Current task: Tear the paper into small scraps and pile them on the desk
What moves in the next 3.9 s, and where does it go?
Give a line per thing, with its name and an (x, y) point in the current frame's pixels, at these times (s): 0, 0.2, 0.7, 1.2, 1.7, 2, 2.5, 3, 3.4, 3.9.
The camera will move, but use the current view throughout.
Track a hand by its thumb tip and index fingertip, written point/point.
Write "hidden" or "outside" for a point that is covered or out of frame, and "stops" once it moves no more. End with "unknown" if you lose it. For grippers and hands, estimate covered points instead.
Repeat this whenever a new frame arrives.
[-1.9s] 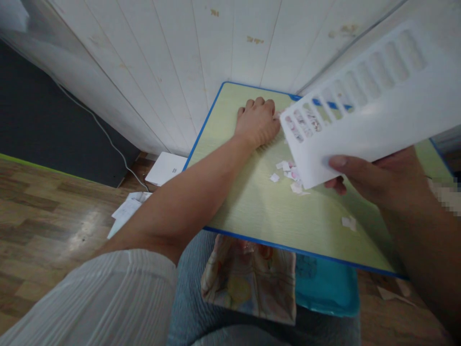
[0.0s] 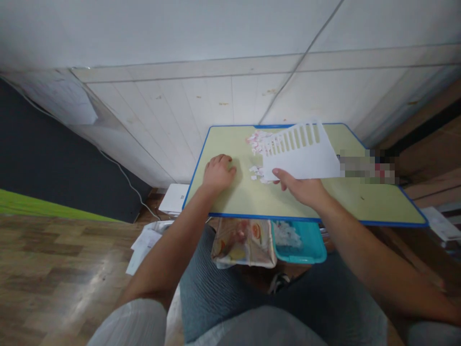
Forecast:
white slotted plastic scraper: (301, 155) (331, 174) (348, 174) (344, 172) (346, 174) (337, 139) (320, 136) (324, 143) (322, 144) (337, 156)
left hand: (232, 167)/(231, 161) (229, 179)/(229, 171) (229, 180)/(230, 174) (229, 179)/(228, 173) (228, 180)/(227, 173) (231, 155)/(233, 152) (239, 148)/(245, 145) (243, 152)/(248, 147) (246, 152)/(253, 148) (247, 173)/(252, 162)
right hand: (274, 170)/(283, 184) (295, 178)/(299, 192) (314, 176)/(316, 179) (313, 176)/(315, 177) (311, 174)/(315, 180) (299, 155)/(305, 168) (288, 155)/(299, 170) (290, 164)/(303, 176) (288, 167)/(298, 170) (294, 174)/(303, 187)

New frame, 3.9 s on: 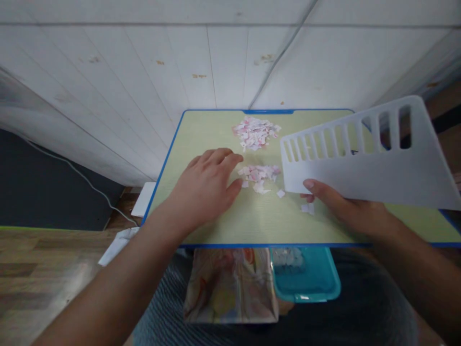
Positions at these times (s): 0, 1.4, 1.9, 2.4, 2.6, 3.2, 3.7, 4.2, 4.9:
white slotted plastic scraper: (369, 159) (359, 190) (318, 212) (404, 212) (426, 209) (377, 216) (334, 221) (335, 217) (346, 147)
left hand: (235, 179)/(242, 163) (219, 184)/(218, 170) (221, 194)/(220, 176) stops
right hand: (302, 183)/(312, 199) (299, 205)/(301, 216) (264, 231)/(265, 228) (333, 206)/(335, 219) (336, 201)/(343, 211) unknown

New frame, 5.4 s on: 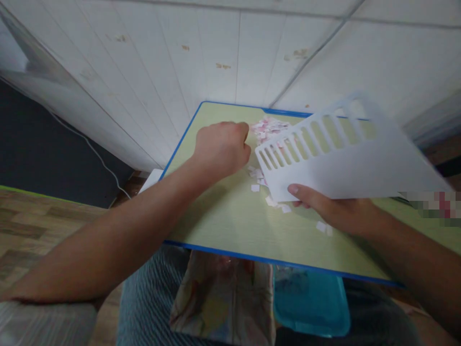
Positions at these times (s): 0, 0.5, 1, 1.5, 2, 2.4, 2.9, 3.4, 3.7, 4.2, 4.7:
white slotted plastic scraper: (346, 157) (354, 147) (349, 149) (347, 150) (345, 153) (346, 147) (347, 145) (340, 156) (353, 146) (352, 143) (354, 147)
small cluster of white paper scraps: (325, 228) (325, 228) (325, 228) (325, 228) (325, 228) (325, 228) (325, 228) (325, 228) (325, 228) (325, 228) (312, 220)
left hand: (239, 145)/(240, 145) (245, 151)/(247, 154) (247, 156)/(247, 159) (246, 155)/(249, 157) (247, 152)/(250, 153) (246, 151)/(248, 154) (247, 152)/(250, 154) (251, 150)/(251, 155) (247, 151)/(251, 154) stops
right hand: (286, 185)/(303, 205) (296, 192)/(315, 205) (304, 185)/(316, 201) (301, 187)/(317, 203) (298, 191)/(312, 192) (301, 184)/(318, 201) (304, 189)/(316, 202) (288, 191)/(300, 202) (304, 184)/(319, 198) (305, 185)/(326, 194) (308, 188)/(309, 171)

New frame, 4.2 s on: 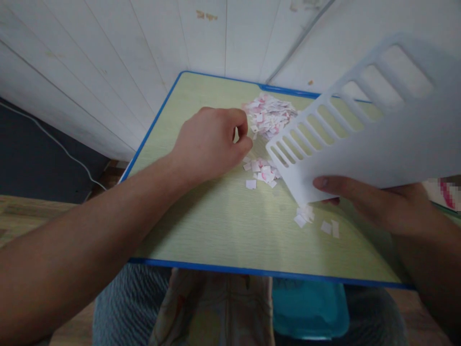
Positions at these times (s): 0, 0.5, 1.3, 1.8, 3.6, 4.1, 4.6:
white slotted plastic scraper: (375, 130) (377, 135) (439, 199) (394, 310) hidden hidden outside
left hand: (241, 138)/(242, 143) (240, 139)/(241, 143) (235, 131)/(238, 131) (235, 131)/(238, 132) (238, 129)/(241, 131) (238, 132)/(240, 133) (265, 164)/(266, 172)
right hand: (310, 181)/(332, 190) (314, 185)/(314, 164) (349, 205)/(348, 198) (363, 295)/(341, 253) unknown

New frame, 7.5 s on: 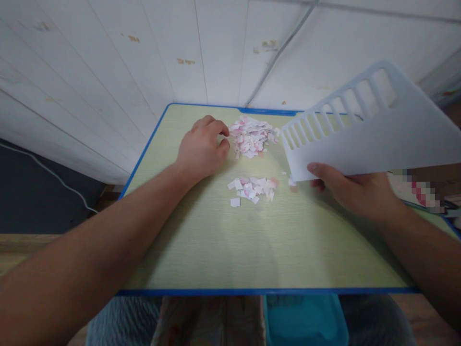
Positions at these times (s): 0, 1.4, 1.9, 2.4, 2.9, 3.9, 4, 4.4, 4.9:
white slotted plastic scraper: (366, 130) (364, 131) (364, 131) (370, 126) (389, 114) (354, 131) (346, 131) (352, 132) (357, 139)
right hand: (303, 162)/(321, 185) (305, 169)/(320, 189) (302, 165)/(320, 189) (317, 160)/(329, 176) (322, 162)/(339, 184) (292, 168)/(312, 190) (287, 169)/(307, 192) (299, 169)/(313, 189) (298, 179)/(319, 199)

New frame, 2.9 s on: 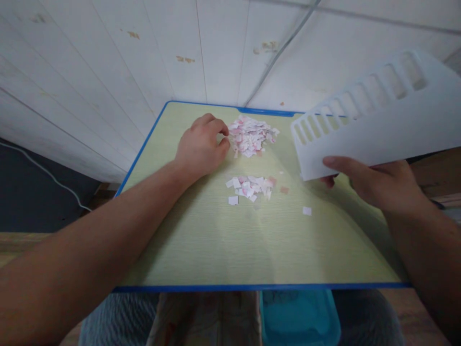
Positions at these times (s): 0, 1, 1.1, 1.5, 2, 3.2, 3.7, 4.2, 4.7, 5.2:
white slotted plastic scraper: (382, 117) (349, 133) (342, 133) (348, 134) (352, 141) (338, 159) (369, 146) (338, 164) (336, 167) (330, 168)
right hand: (318, 163)/(335, 184) (289, 168)/(308, 190) (285, 169)/(304, 191) (296, 169)/(310, 189) (295, 178)/(316, 198) (284, 199)/(297, 211) (298, 181)/(306, 201) (283, 198)/(293, 207) (285, 206)/(287, 209) (278, 209)/(276, 199)

